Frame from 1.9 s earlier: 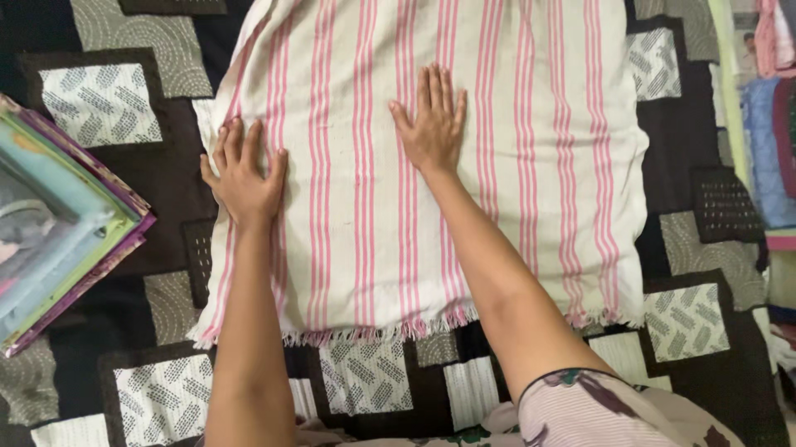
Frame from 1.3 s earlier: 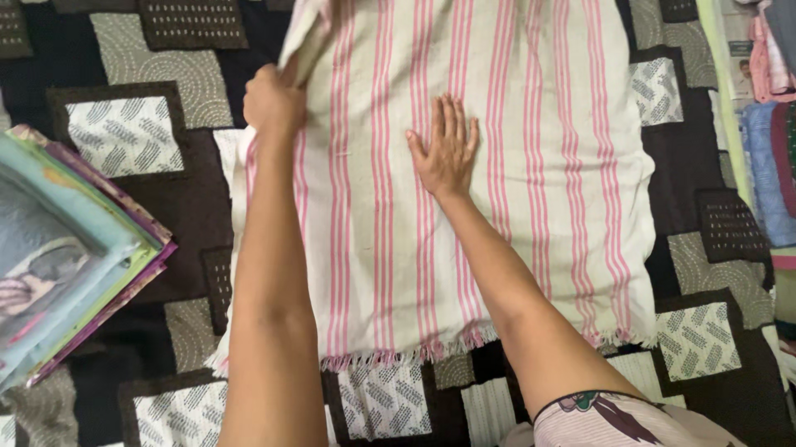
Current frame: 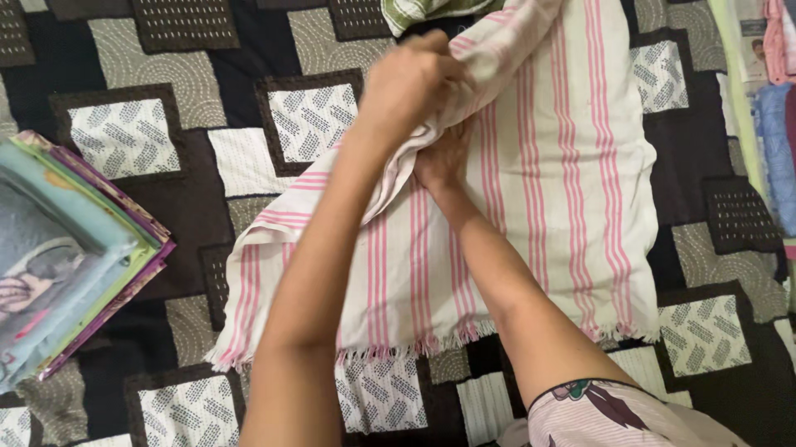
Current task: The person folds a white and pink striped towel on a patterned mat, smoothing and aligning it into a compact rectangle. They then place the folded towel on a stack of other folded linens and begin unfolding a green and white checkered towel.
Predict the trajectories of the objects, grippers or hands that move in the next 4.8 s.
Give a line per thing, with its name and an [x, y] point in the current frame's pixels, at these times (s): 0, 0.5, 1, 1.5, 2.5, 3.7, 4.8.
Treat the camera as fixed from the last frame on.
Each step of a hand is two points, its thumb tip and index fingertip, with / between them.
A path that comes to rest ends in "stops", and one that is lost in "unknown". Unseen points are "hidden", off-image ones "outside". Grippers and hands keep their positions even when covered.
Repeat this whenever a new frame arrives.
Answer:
white and pink striped towel: [485, 180] [486, 179] [489, 173] [474, 164] [447, 148] [424, 156] [454, 152]
left hand: [447, 86]/[458, 81] [376, 36]/[388, 26] [375, 44]/[377, 41] unknown
right hand: [402, 133]/[430, 92] [407, 134]/[431, 98] [415, 130]/[430, 104] [406, 123]/[436, 86] [411, 125]/[440, 87] [407, 126]/[437, 89] [591, 227]/[648, 206]

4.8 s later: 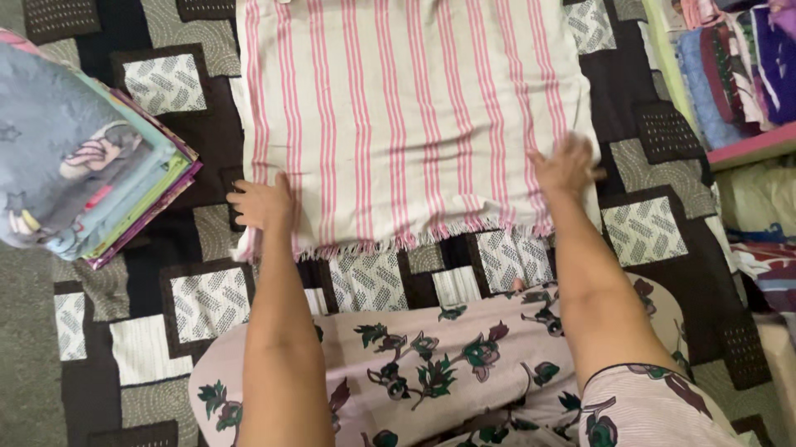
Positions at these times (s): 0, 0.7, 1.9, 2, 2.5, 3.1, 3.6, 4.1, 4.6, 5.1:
white and pink striped towel: [413, 112] [417, 114] [400, 55] [399, 55] [379, 76] [418, 86] [432, 107] [434, 114] [427, 116] [442, 125]
left hand: [283, 174]/[232, 185] [281, 228]/[248, 228] [237, 107]/[230, 105] [253, 122]/[232, 125] [240, 95]/[218, 114] [209, 152]/[202, 149] [294, 195]/[286, 183] [253, 211]/[232, 215] [244, 211]/[230, 207] [240, 228]/[227, 215]
right hand: [525, 153]/[565, 131] [592, 174]/[617, 172] [569, 47]/[575, 46] [539, 68]/[557, 66] [531, 52]/[529, 62] [598, 97]/[594, 90] [563, 169]/[564, 150] [601, 175]/[633, 168] [611, 163]/[618, 160] [659, 166]/[657, 170]

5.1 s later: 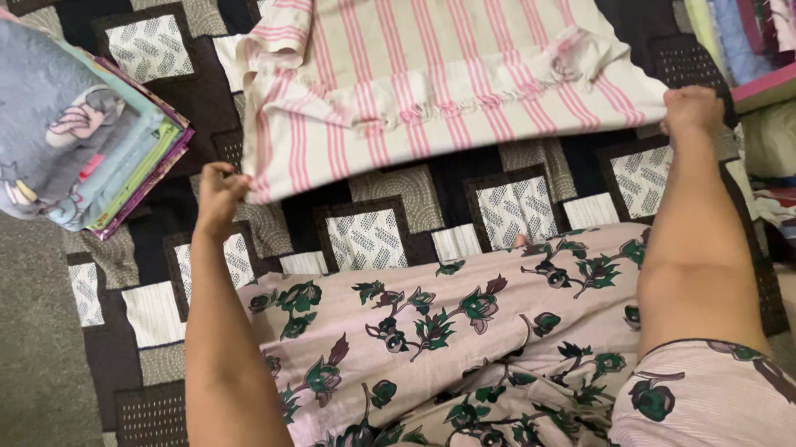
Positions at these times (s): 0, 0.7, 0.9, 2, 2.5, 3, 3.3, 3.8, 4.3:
white and pink striped towel: [435, 72] [426, 91] [423, 91] [423, 69] [440, 71] [428, 73] [434, 91] [420, 69] [414, 76]
left hand: [246, 182]/[233, 171] [273, 150]/[273, 133] [321, 131]/[326, 111] [330, 89]/[295, 70] [259, 26]/[274, 33] [265, 59]/[250, 46] [268, 65]/[241, 63] [295, 61]/[267, 33] [334, 79]/[328, 62]
right hand: [666, 96]/[665, 102] [524, 86]/[522, 68] [413, 73]/[421, 62] [403, 73]/[410, 50] [407, 75]/[412, 50] [404, 77]/[410, 51] [413, 83]/[416, 58] stops

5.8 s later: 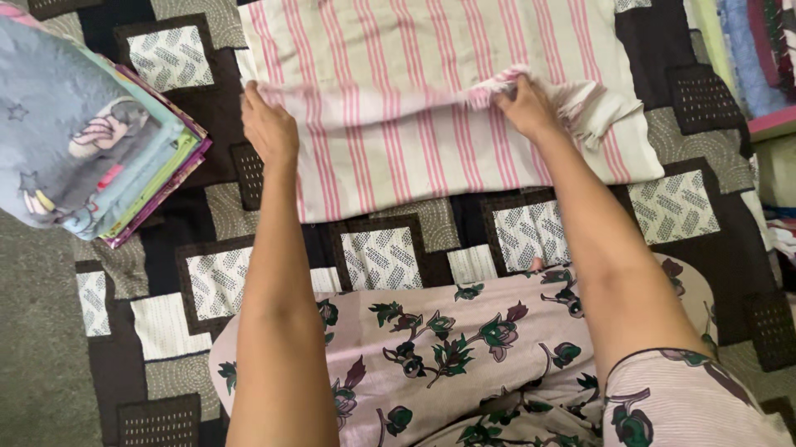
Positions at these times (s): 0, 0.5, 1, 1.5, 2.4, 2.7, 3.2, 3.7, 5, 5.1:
white and pink striped towel: [448, 97] [450, 102] [445, 92] [452, 106] [454, 115] [466, 115] [463, 117] [456, 116] stops
left hand: [274, 104]/[254, 84] [372, 158]/[362, 134] [354, 160]/[342, 141] [300, 192]/[280, 192] [292, 208]/[291, 209] [294, 238]/[294, 232] [320, 170]/[315, 168] [345, 155]/[314, 136] [334, 158]/[315, 138] [334, 158]/[315, 139]
right hand: [493, 95]/[520, 76] [522, 127]/[544, 96] [607, 124]/[630, 108] [626, 155]/[632, 146] [639, 157]/[653, 154] [677, 161]/[700, 152] [528, 140]/[544, 119] [486, 157]/[500, 93] [603, 58]/[622, 50] [605, 61]/[625, 56]

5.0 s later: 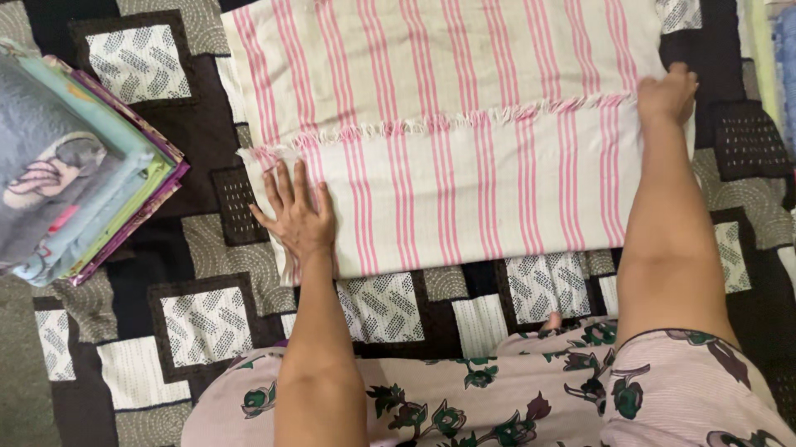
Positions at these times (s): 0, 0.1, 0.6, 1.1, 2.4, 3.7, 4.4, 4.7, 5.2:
white and pink striped towel: [458, 127] [465, 126] [470, 125] [473, 127] [468, 139] [469, 137] [461, 145] [449, 149] [449, 157]
left hand: [321, 184]/[299, 159] [321, 184]/[299, 160] [315, 186]/[293, 162] [321, 185]/[299, 162] [243, 140]/[244, 139] [272, 144]/[258, 154] [266, 145]/[254, 148] [264, 149]/[251, 149] [256, 150]/[245, 153]
right hand: [650, 74]/[675, 65] [652, 76]/[677, 71] [659, 67]/[690, 45] [418, 106]/[451, 71] [425, 119]/[447, 86] [428, 119]/[450, 86] [485, 114]/[490, 89] [625, 58]/[629, 49] [621, 23]/[632, 16]

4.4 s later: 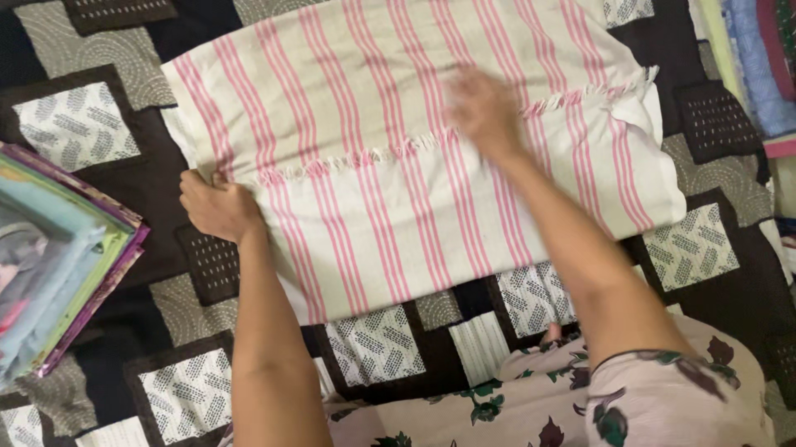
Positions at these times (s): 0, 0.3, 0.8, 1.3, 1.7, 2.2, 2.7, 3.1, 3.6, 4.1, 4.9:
white and pink striped towel: [429, 149] [416, 151] [416, 157] [418, 148] [425, 152] [446, 157] [453, 213] [455, 172] [436, 103] [433, 96] [432, 190]
left hand: [216, 175]/[203, 180] [215, 179]/[200, 182] [206, 181]/[194, 188] [208, 182]/[195, 189] [194, 190]/[176, 197] [281, 311]/[206, 298] [251, 391]/[253, 377] [124, 281]/[136, 266] [300, 254]/[305, 206] [247, 212]/[253, 187] [218, 279]/[225, 262]
right hand: [449, 112]/[451, 85] [581, 39]/[584, 28] [571, 1]/outside [566, 34]/outside [591, 142]/[604, 114] [646, 232]/[671, 223] [715, 248]/[722, 238] outside/[788, 83] [517, 184]/[541, 127] [591, 130]/[586, 104] [562, 196]/[563, 180]

